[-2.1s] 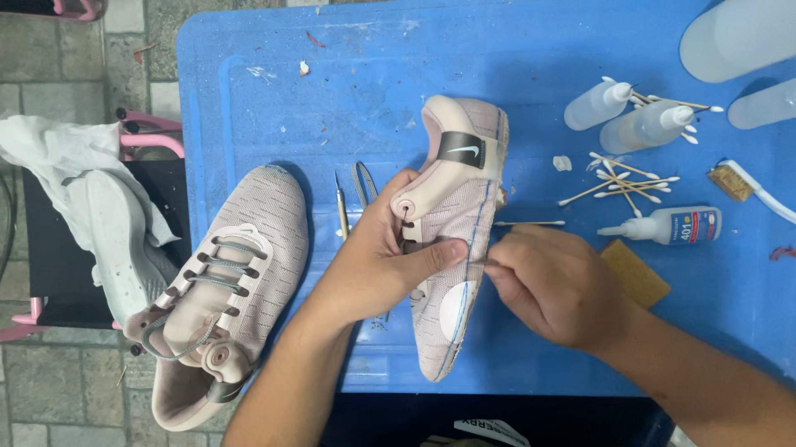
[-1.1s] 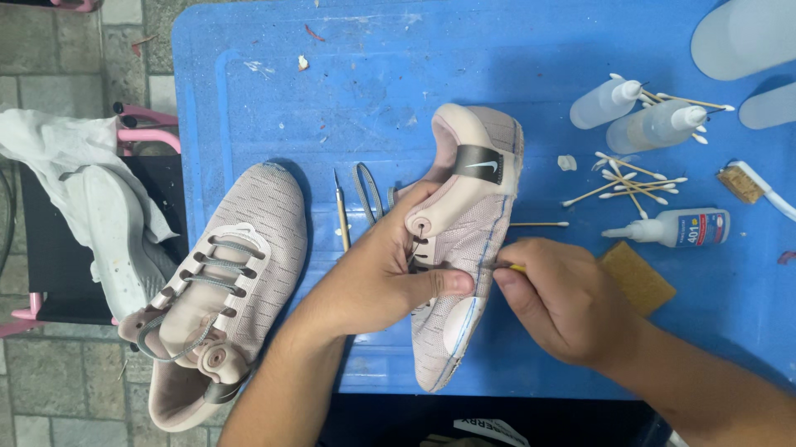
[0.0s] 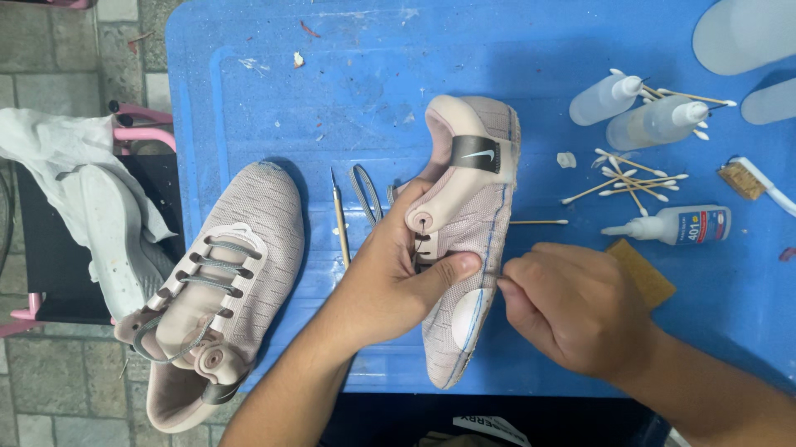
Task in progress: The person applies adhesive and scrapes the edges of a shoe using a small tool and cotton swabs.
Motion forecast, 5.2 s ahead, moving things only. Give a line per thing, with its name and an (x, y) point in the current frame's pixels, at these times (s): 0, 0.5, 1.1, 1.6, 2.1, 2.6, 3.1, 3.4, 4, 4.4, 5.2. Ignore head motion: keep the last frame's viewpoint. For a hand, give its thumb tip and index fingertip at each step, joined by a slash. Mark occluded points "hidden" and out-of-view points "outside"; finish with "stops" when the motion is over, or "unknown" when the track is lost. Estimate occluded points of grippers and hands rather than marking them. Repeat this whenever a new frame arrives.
yellow-handled scraping tool: (501, 276) (491, 293) (491, 288) (489, 286) (503, 269) (510, 275) (506, 262) (500, 278) (501, 268) (504, 263) (490, 278)
left hand: (478, 259)/(468, 183) (477, 263)/(469, 183) (474, 258)/(464, 188) (474, 256)/(462, 180) (476, 255)/(465, 192) (475, 258)/(457, 172) (474, 256)/(464, 190) (476, 255)/(462, 199) (475, 255)/(464, 195) (474, 252)/(462, 194) (470, 251)/(459, 180)
right hand: (499, 281)/(510, 273) (492, 292)/(503, 282) (489, 300)/(498, 291) (490, 298)/(498, 288) (496, 283)/(509, 277) (502, 282)/(513, 274) (506, 263)/(516, 258) (501, 283)/(510, 275) (500, 280)/(512, 271) (505, 261)/(516, 256) (493, 285)/(503, 276)

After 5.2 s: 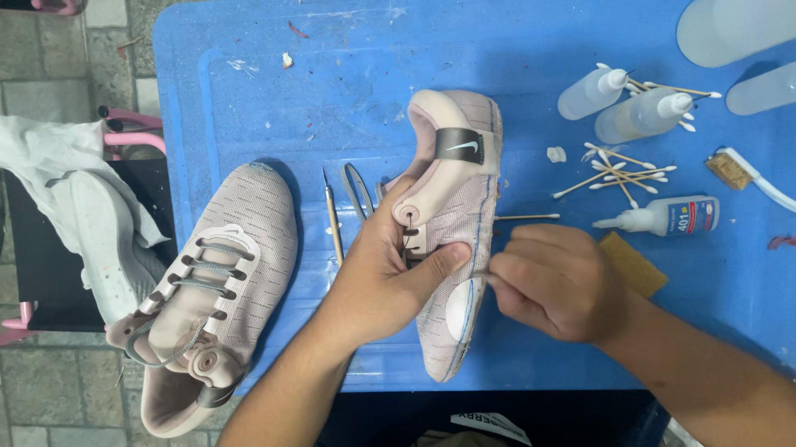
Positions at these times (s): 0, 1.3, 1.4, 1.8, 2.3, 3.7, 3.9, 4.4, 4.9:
yellow-handled scraping tool: (488, 273) (499, 266) (495, 274) (495, 270) (495, 278) (510, 275) (496, 281) (499, 278) (507, 280)
left hand: (467, 246)/(456, 174) (471, 280)/(469, 174) (469, 282)/(470, 175) (465, 279)/(468, 177) (482, 260)/(471, 201) (486, 257)/(462, 223) (485, 254)/(463, 218) (486, 252)/(460, 226) (481, 248)/(455, 223)
right hand: (491, 281)/(500, 271) (495, 272)/(501, 263) (494, 281)/(499, 267) (493, 281)/(495, 267) (495, 284)/(497, 274) (501, 279)/(507, 269) (501, 289)/(506, 272) (498, 286)/(508, 275) (501, 288)/(514, 283)

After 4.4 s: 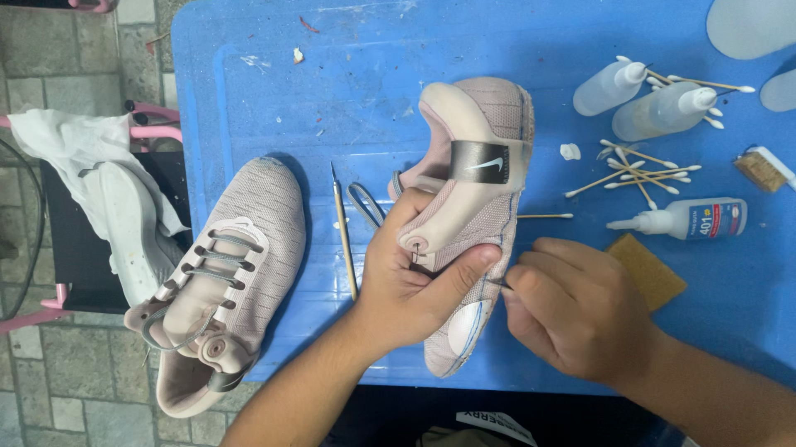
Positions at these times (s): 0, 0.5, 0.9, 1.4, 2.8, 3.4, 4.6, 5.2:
pink sneaker upper without sole: (470, 220) (467, 217) (468, 221) (465, 219) (470, 220) (476, 224) (461, 242) (463, 238)
yellow-handled scraping tool: (505, 284) (514, 286) (514, 289) (525, 291) (521, 292) (525, 289) (527, 285) (531, 279)
left hand: (490, 257)/(464, 229) (486, 252)/(459, 226) (487, 258)/(463, 224) (482, 257)/(457, 225) (486, 259)/(459, 222) (495, 262)/(468, 228) (480, 234)/(474, 214) (473, 249)/(460, 204)
right hand: (503, 292)/(514, 282) (507, 294)/(521, 290) (505, 302)/(517, 298) (513, 302)/(518, 302) (509, 308)/(514, 300) (506, 300)/(520, 292) (501, 270)/(509, 254) (506, 268)/(517, 255)

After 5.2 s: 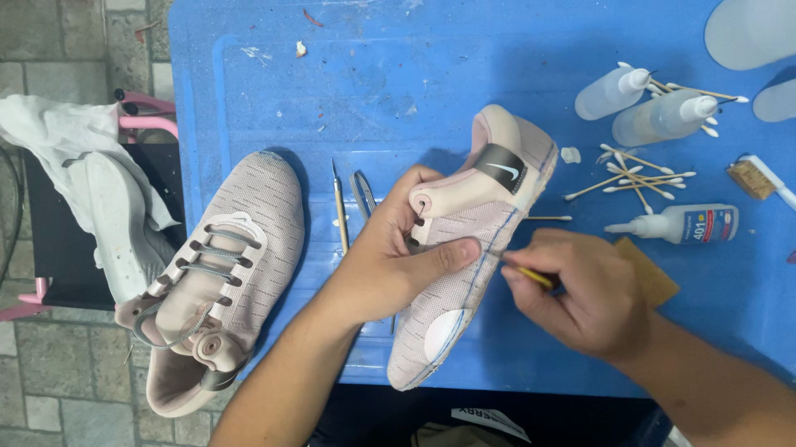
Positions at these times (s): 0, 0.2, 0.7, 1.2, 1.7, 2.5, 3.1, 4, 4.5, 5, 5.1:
pink sneaker upper without sole: (466, 233) (467, 231) (472, 230) (480, 218) (477, 210) (476, 210) (476, 211) (475, 216) (472, 213) stops
yellow-handled scraping tool: (531, 274) (545, 262) (577, 230) (557, 245) (537, 230) (535, 228) (504, 248) (529, 244) (505, 244) (505, 267) (503, 251)
left hand: (476, 245)/(463, 201) (480, 239)/(464, 195) (484, 237)/(450, 181) (481, 267)/(470, 237) (477, 254)/(454, 232) (479, 267)/(458, 248) (477, 267)/(465, 257) (476, 260)/(463, 252) (470, 259)/(463, 249) (475, 257)/(465, 243) (473, 259)/(467, 242)
right hand: (507, 264)/(519, 251) (512, 265)/(524, 252) (558, 235)/(558, 221) (535, 237)/(549, 228) (516, 229)/(526, 210) (514, 225)/(531, 214) (495, 260)/(506, 246) (518, 232)/(532, 222) (496, 259)/(509, 248) stops

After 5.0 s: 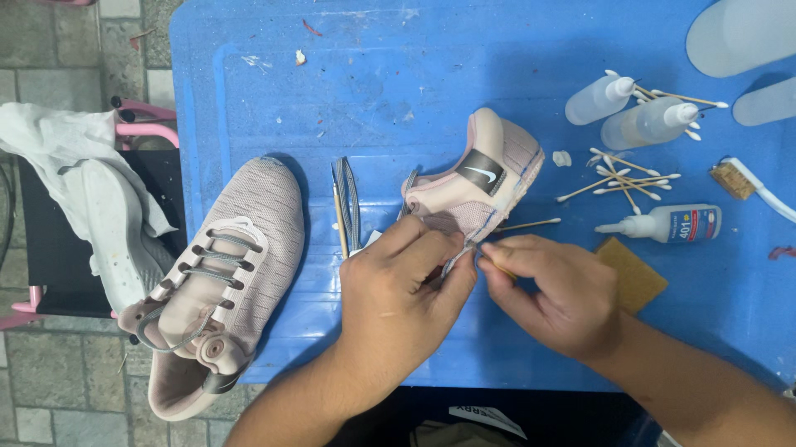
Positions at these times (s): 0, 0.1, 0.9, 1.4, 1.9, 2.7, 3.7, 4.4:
yellow-handled scraping tool: (500, 264) (497, 249) (507, 263) (507, 264) (517, 244) (502, 274) stops
left hand: (471, 255)/(461, 242) (469, 257)/(462, 241) (472, 256)/(462, 243) (469, 257)/(462, 241) (476, 280)/(452, 242) (468, 279)/(454, 271) (473, 274)/(446, 260) (471, 278)/(446, 266)
right hand: (490, 253)/(500, 241) (488, 258)/(498, 244) (494, 258)/(505, 241) (491, 268)/(497, 251) (497, 245)/(512, 238) (486, 279)/(494, 262) stops

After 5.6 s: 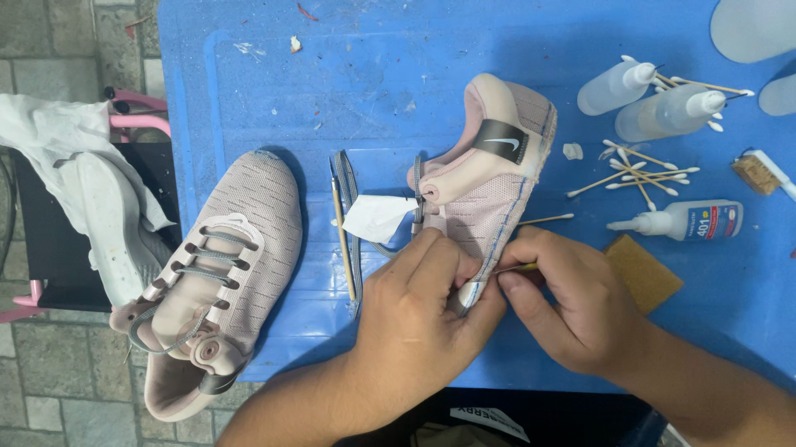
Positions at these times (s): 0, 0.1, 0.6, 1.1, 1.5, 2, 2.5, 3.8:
pink sneaker upper without sole: (483, 201) (483, 201) (486, 204) (486, 205) (472, 192) (511, 325) (513, 331) (517, 329)
yellow-handled scraping tool: (522, 267) (523, 269) (521, 272) (522, 276) (587, 287) (567, 341) (529, 294) (500, 266)
left hand: (493, 284)/(465, 275) (497, 283)/(467, 273) (497, 294)/(480, 267) (500, 300)/(485, 266) (424, 279)/(437, 232) (433, 309)/(449, 280) (463, 310)/(468, 279) (475, 304)/(478, 278)
right hand: (507, 276)/(503, 263) (507, 282)/(505, 263) (503, 284)/(506, 268) (502, 291)/(516, 276) (561, 292)/(567, 279) (560, 345)/(568, 310) (529, 312)/(499, 281) (522, 307)/(486, 285)

